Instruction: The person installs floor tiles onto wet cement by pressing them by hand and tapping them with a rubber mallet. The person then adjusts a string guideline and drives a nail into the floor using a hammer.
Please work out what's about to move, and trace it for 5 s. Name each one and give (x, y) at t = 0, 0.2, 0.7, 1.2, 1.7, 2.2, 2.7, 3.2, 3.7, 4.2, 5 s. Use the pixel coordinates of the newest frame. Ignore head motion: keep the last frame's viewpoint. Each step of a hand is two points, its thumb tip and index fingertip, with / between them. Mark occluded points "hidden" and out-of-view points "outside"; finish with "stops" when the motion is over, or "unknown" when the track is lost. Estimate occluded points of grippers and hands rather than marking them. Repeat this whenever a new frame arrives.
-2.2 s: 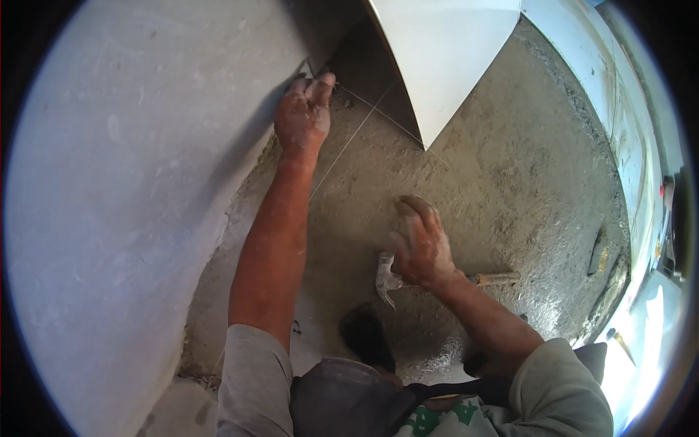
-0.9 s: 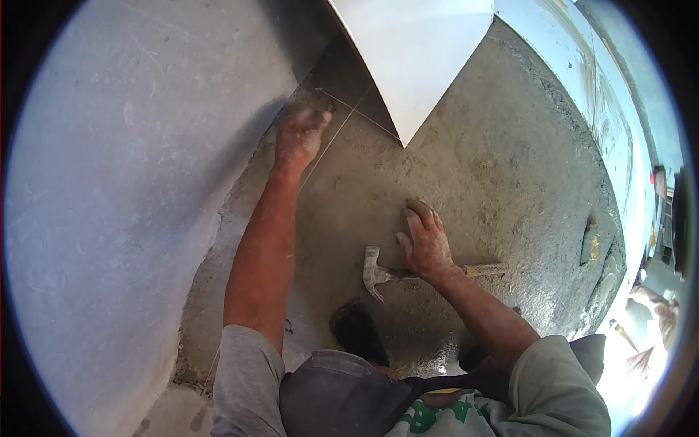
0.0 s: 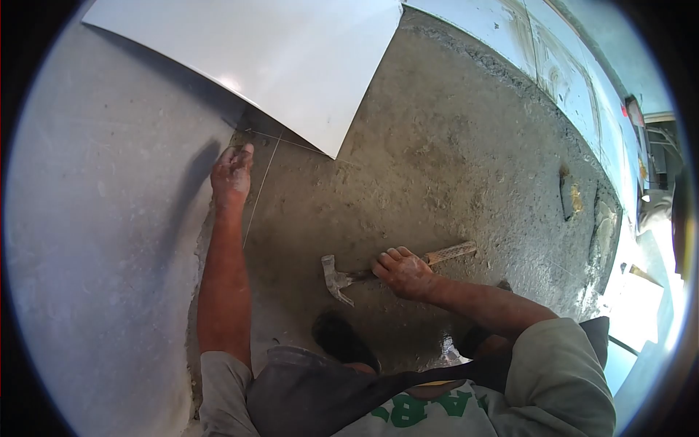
claw hammer with a worn handle: (398, 268) (403, 271) (404, 273) (402, 272) (402, 272) (450, 271) (628, 311) hidden hidden hidden hidden
left hand: (247, 148)/(247, 156) (287, 150)/(279, 144) (296, 168)/(292, 152) (282, 174)/(271, 158) (242, 164)/(227, 175) (223, 204)/(212, 207) (426, 223)/(370, 281) unknown
right hand: (388, 280)/(378, 268) (389, 283)/(382, 274) (392, 287)/(383, 273) (388, 285)/(384, 272) (385, 286)/(382, 272) (411, 294)/(399, 275) (625, 324)/(618, 319) unknown

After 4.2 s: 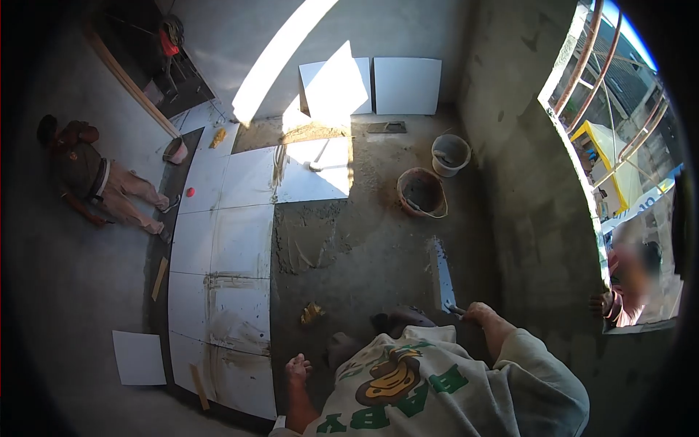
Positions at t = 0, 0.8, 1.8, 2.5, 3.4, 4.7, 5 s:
claw hammer with a worn handle: (464, 314) (440, 188) (436, 127) (415, 112) hidden hidden hidden
left hand: (299, 353)/(304, 357) (292, 156)/(295, 163) (354, 160)/(355, 168) (355, 145)/(352, 154) (352, 143)/(350, 155) (363, 138)/(369, 143) (333, 186)/(336, 190)
right hand: (461, 320)/(468, 317) (443, 198)/(450, 202) (444, 127)/(444, 125) (423, 121)/(424, 120) (335, 79)/(331, 81) (360, 104)/(364, 105) (320, 130)/(321, 130)

